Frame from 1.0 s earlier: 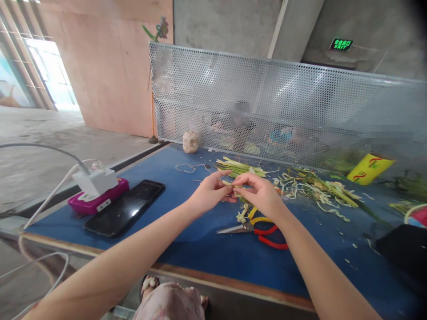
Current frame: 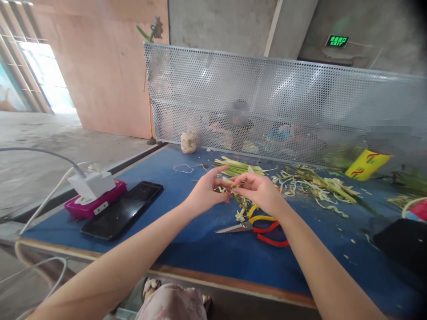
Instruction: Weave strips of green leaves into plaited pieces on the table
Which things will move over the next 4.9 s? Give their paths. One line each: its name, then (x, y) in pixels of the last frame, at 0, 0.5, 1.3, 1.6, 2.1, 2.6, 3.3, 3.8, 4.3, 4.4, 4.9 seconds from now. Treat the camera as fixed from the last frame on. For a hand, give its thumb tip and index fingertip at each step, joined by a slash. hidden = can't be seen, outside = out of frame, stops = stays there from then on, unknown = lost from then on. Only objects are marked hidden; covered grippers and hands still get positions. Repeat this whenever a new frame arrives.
left hand: (234, 197)/(230, 168) (236, 194)/(228, 166) (235, 183)/(226, 163) (236, 184)/(223, 163) (236, 182)/(225, 162) (237, 183)/(228, 164) (243, 193)/(208, 150) (240, 184)/(228, 163) (237, 185)/(225, 164) (237, 185)/(223, 162) (236, 185)/(214, 161)
right hand: (233, 190)/(235, 188) (235, 187)/(228, 182) (238, 188)/(225, 170) (235, 188)/(229, 160) (235, 186)/(240, 187) (235, 186)/(236, 190) (242, 180)/(237, 183) (237, 187)/(233, 191) (235, 185)/(235, 194) (236, 185)/(236, 193) (234, 189)/(237, 192)

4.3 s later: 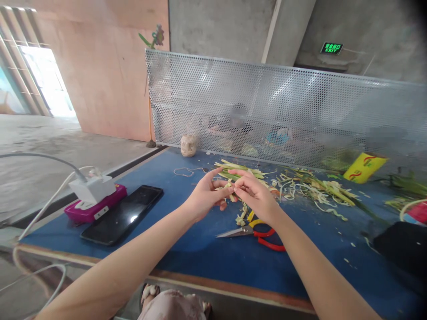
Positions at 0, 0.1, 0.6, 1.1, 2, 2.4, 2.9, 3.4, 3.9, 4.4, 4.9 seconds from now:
pale green plaited leaf piece: (231, 185) (231, 185) (231, 184) (231, 183) (236, 189) (230, 194) (234, 181) (236, 182) (238, 183) (239, 185) (243, 183)
left hand: (238, 188)/(225, 168) (238, 189)/(224, 166) (237, 189)/(214, 165) (236, 188)/(215, 161) (235, 187)/(215, 159) (230, 180)/(209, 153) (239, 193)/(216, 170) (235, 192)/(211, 163) (241, 204)/(229, 171) (233, 185)/(217, 157) (232, 189)/(216, 160)
right hand: (236, 189)/(236, 198) (237, 189)/(237, 196) (235, 193)/(238, 195) (236, 192)/(233, 202) (236, 184)/(241, 198) (232, 189)/(242, 200) (237, 186)/(241, 194) (234, 191)/(245, 196) (233, 187)/(249, 180) (235, 185)/(246, 181) (239, 183)/(248, 177)

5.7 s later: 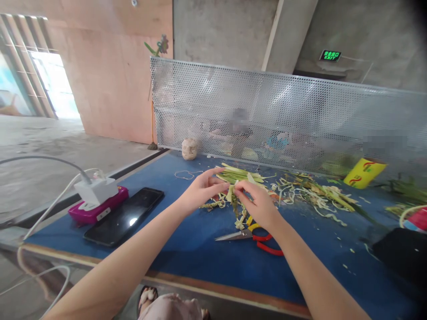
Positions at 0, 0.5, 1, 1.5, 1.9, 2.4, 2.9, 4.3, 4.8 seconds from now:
pale green plaited leaf piece: (232, 189) (229, 193) (232, 187) (234, 187) (236, 187) (240, 185) (239, 189) (235, 193) (233, 192)
left hand: (230, 186)/(226, 169) (235, 199)/(231, 169) (232, 197)/(226, 166) (234, 201)/(216, 166) (237, 202)/(227, 176) (237, 201)/(224, 168) (235, 199)/(230, 174) (239, 216)/(236, 198) (238, 209)/(235, 189)

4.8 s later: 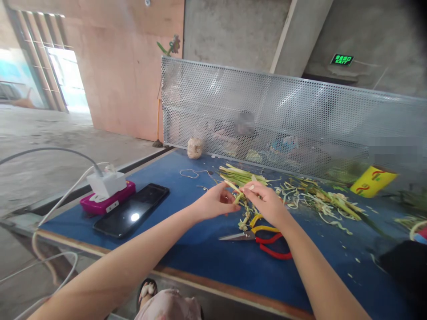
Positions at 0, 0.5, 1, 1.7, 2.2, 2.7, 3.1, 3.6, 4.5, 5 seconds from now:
pale green plaited leaf piece: (239, 193) (234, 191) (234, 192) (239, 190) (244, 187) (245, 191) (250, 189) (242, 187) (239, 186) (240, 192)
left hand: (244, 210)/(241, 190) (241, 197)/(230, 172) (244, 196)/(232, 171) (239, 186)/(229, 168) (239, 195)/(215, 157) (238, 199)/(223, 171) (236, 196)/(228, 183) (234, 184)/(228, 170) (237, 193)/(228, 160) (240, 192)/(230, 160)
right hand: (243, 190)/(238, 197) (241, 191)/(244, 205) (242, 188)/(252, 206) (251, 181)/(252, 199) (238, 188)/(240, 199) (241, 192)/(249, 202) (244, 190)/(251, 202) (241, 197)/(238, 193) (241, 193)/(235, 194) (240, 195)/(231, 197)

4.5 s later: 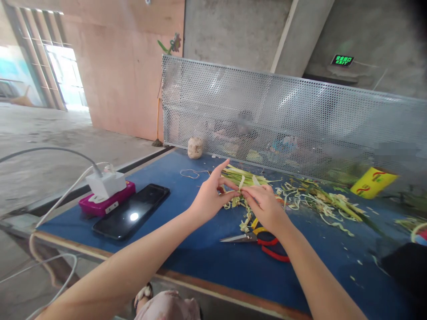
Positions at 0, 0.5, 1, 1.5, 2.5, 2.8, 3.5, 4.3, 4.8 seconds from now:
pale green plaited leaf piece: (241, 188) (242, 193) (243, 191) (241, 189) (239, 192) (237, 191) (238, 192) (237, 192) (238, 197)
left hand: (239, 194)/(230, 161) (243, 194)/(232, 160) (239, 190)/(231, 161) (241, 192)/(230, 160) (242, 197)/(229, 158) (241, 193)/(220, 156) (240, 196)/(221, 155) (240, 197)/(227, 159) (238, 190)/(222, 158)
right hand: (243, 194)/(236, 195) (242, 197)/(233, 198) (244, 195)/(237, 190) (243, 193)/(246, 202) (240, 198)/(238, 201) (241, 197)/(238, 199) (240, 194)/(241, 204) (241, 189)/(241, 200) (242, 187)/(243, 196)

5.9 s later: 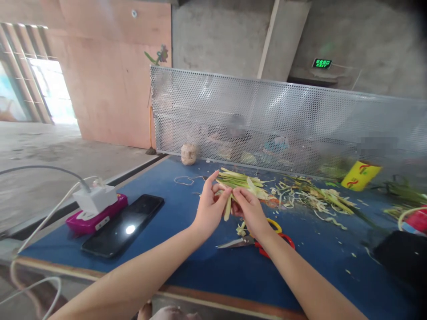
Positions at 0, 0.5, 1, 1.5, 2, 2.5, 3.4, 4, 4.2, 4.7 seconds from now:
pale green plaited leaf piece: (230, 198) (228, 197) (230, 195) (230, 195) (235, 193) (229, 199) (224, 189) (225, 186) (226, 187) (231, 192)
left hand: (232, 189)/(219, 173) (229, 188)/(211, 168) (227, 183)/(197, 162) (226, 183)/(197, 161) (228, 190)/(213, 165) (232, 202)/(219, 167) (227, 189)/(211, 171) (228, 188)/(211, 176) (229, 193)/(208, 170) (236, 203)/(211, 170)
right hand: (233, 190)/(233, 200) (228, 194)/(231, 203) (234, 190)/(232, 195) (236, 188)/(238, 198) (240, 189)/(238, 197) (234, 196)/(236, 205) (230, 200)/(229, 200) (231, 195)/(234, 200) (228, 203)/(228, 193) (235, 195)/(230, 191)

